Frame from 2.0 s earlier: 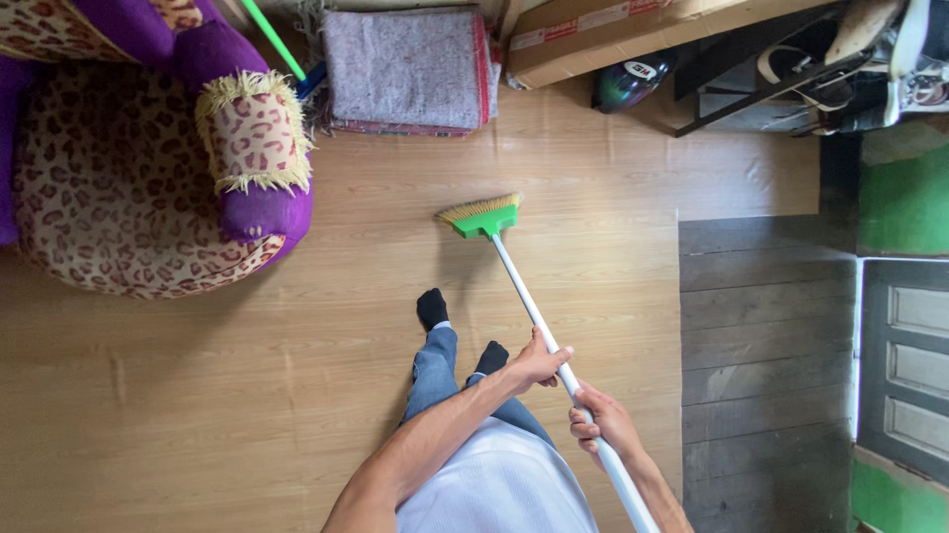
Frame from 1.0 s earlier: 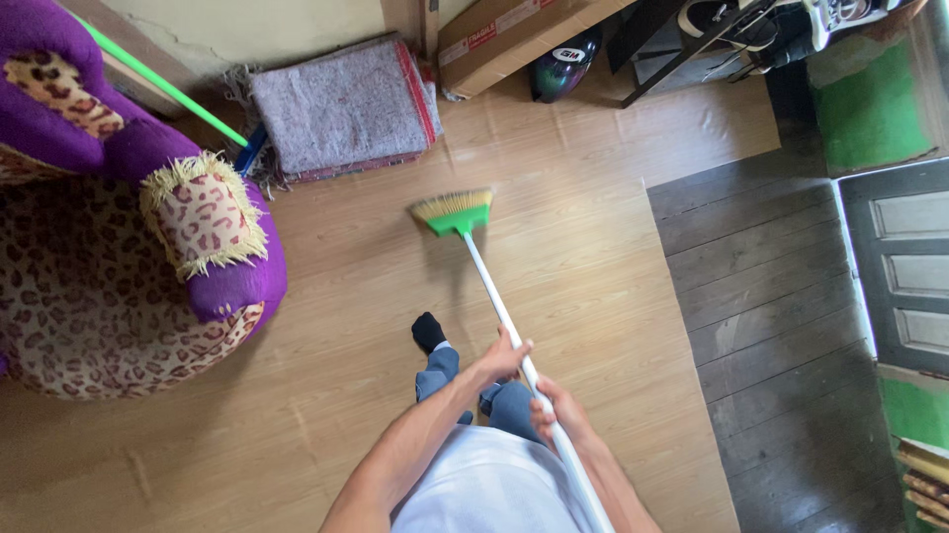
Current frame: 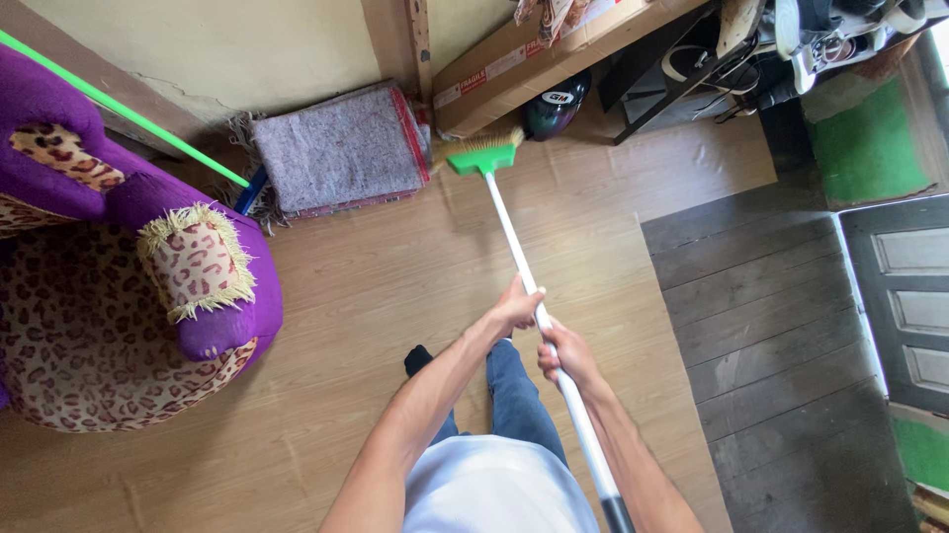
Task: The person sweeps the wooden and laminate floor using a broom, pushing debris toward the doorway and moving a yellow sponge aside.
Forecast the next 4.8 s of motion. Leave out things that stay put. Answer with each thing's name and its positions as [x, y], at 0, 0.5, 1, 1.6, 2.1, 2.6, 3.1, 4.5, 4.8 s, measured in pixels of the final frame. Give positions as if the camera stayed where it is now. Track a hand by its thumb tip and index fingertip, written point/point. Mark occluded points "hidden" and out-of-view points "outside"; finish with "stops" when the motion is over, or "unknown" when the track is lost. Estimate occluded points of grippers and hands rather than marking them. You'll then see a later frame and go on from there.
green broom with white handle: [517, 253] [505, 242] [534, 332] [553, 276] [542, 252] [538, 349] [487, 359] [491, 355] [575, 381]
left hand: [544, 294]/[529, 288] [519, 270]/[499, 257] [563, 381]/[546, 367] [580, 329]/[565, 332] [556, 287]/[545, 285] [570, 420]/[558, 409] [538, 433]/[518, 432] [522, 369]/[512, 371] [619, 413]/[614, 428]
right hand: [545, 331]/[534, 323] [519, 295]/[512, 300] [564, 412]/[556, 404] [579, 358]/[569, 346] [556, 297]/[551, 310] [571, 431]/[564, 436] [540, 465]/[530, 437] [553, 403]/[547, 409] [654, 459]/[637, 454]

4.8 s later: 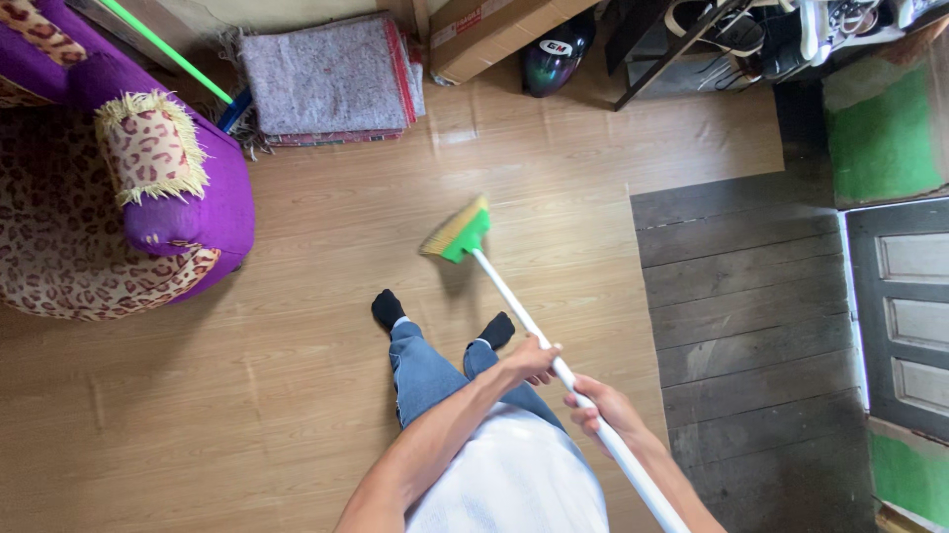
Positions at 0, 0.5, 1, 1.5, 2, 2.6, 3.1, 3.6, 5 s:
green broom with white handle: [517, 306] [601, 310] [537, 243] [493, 180] [524, 218] [571, 269] [515, 159] [506, 157] [609, 162]
left hand: [560, 346]/[554, 362] [633, 356]/[619, 360] [572, 290]/[558, 289] [512, 206]/[492, 199] [548, 253]/[539, 257] [602, 332]/[583, 320] [538, 200]/[529, 198] [523, 198]/[514, 195] [619, 206]/[607, 203]
right hand: [576, 382]/[562, 377] [639, 401]/[627, 378] [587, 328]/[571, 310] [522, 227]/[521, 231] [560, 274]/[554, 275] [613, 363]/[597, 346] [549, 227]/[538, 224] [535, 215]/[528, 225] [619, 221]/[613, 230]

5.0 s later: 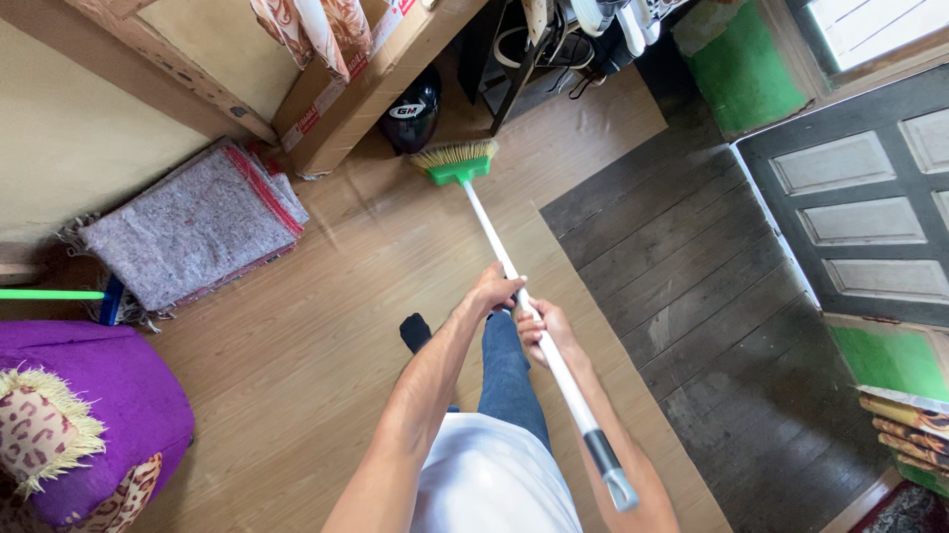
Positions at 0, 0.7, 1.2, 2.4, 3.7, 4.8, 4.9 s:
green broom with white handle: [497, 244] [516, 310] [527, 241] [512, 337] [514, 326] [605, 366] [609, 369]
left hand: [525, 279]/[514, 275] [555, 376]/[535, 356] [537, 283]/[513, 270] [483, 333]/[479, 334] [546, 345]/[531, 336] [637, 405]/[616, 360] [645, 405]/[627, 363]
right hand: [530, 299]/[528, 312] [564, 404]/[550, 387] [558, 276]/[548, 277] [556, 428]/[539, 405] [584, 373]/[586, 383] [699, 408]/[700, 418] [709, 419]/[710, 429]

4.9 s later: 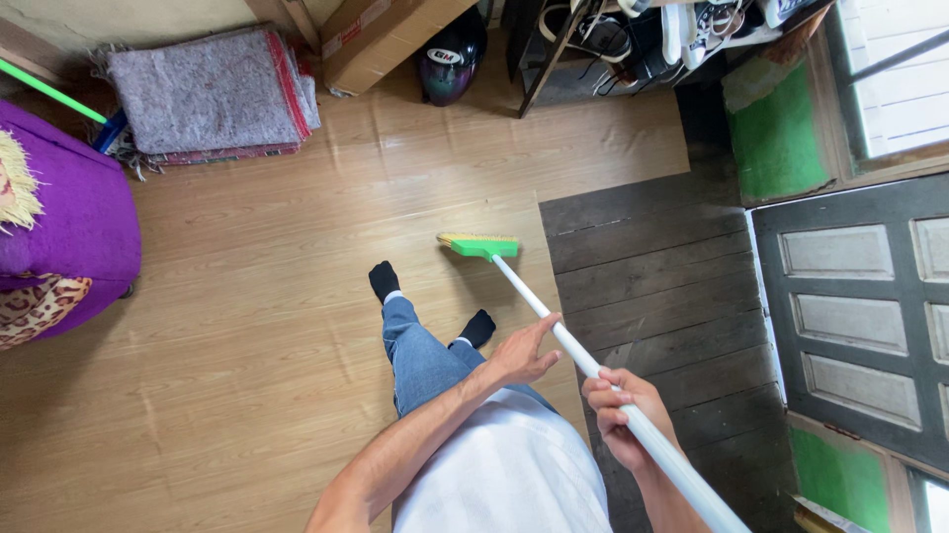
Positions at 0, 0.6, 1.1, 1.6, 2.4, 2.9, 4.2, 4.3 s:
green broom with white handle: [537, 303] [466, 255] [433, 250] [540, 293] [502, 302] [429, 324] [311, 356] [333, 361]
left hand: [558, 356]/[558, 313] [496, 296]/[482, 264] [463, 291]/[444, 256] [547, 354]/[550, 306] [527, 322]/[532, 338] [477, 347]/[474, 356] [340, 355]/[345, 371] [363, 361]/[366, 372]
right hand: [608, 373]/[605, 380] [524, 329]/[507, 311] [484, 298]/[478, 302] [582, 368]/[570, 361] [577, 415]/[561, 385] [499, 425]/[485, 396] [354, 415]/[348, 410] [382, 421]/[384, 438]

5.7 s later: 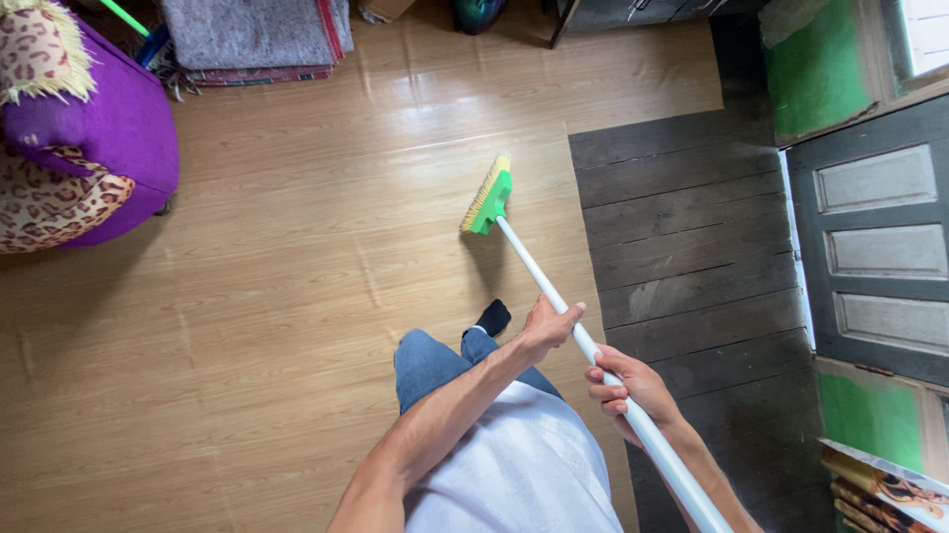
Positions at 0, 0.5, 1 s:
green broom with white handle: [541, 280] [422, 320] [340, 342]
left hand: [582, 307]/[559, 312] [473, 340]/[457, 346] [381, 340]/[375, 350]
right hand: [603, 349]/[592, 354] [494, 389]/[486, 389] [394, 372]/[403, 385]

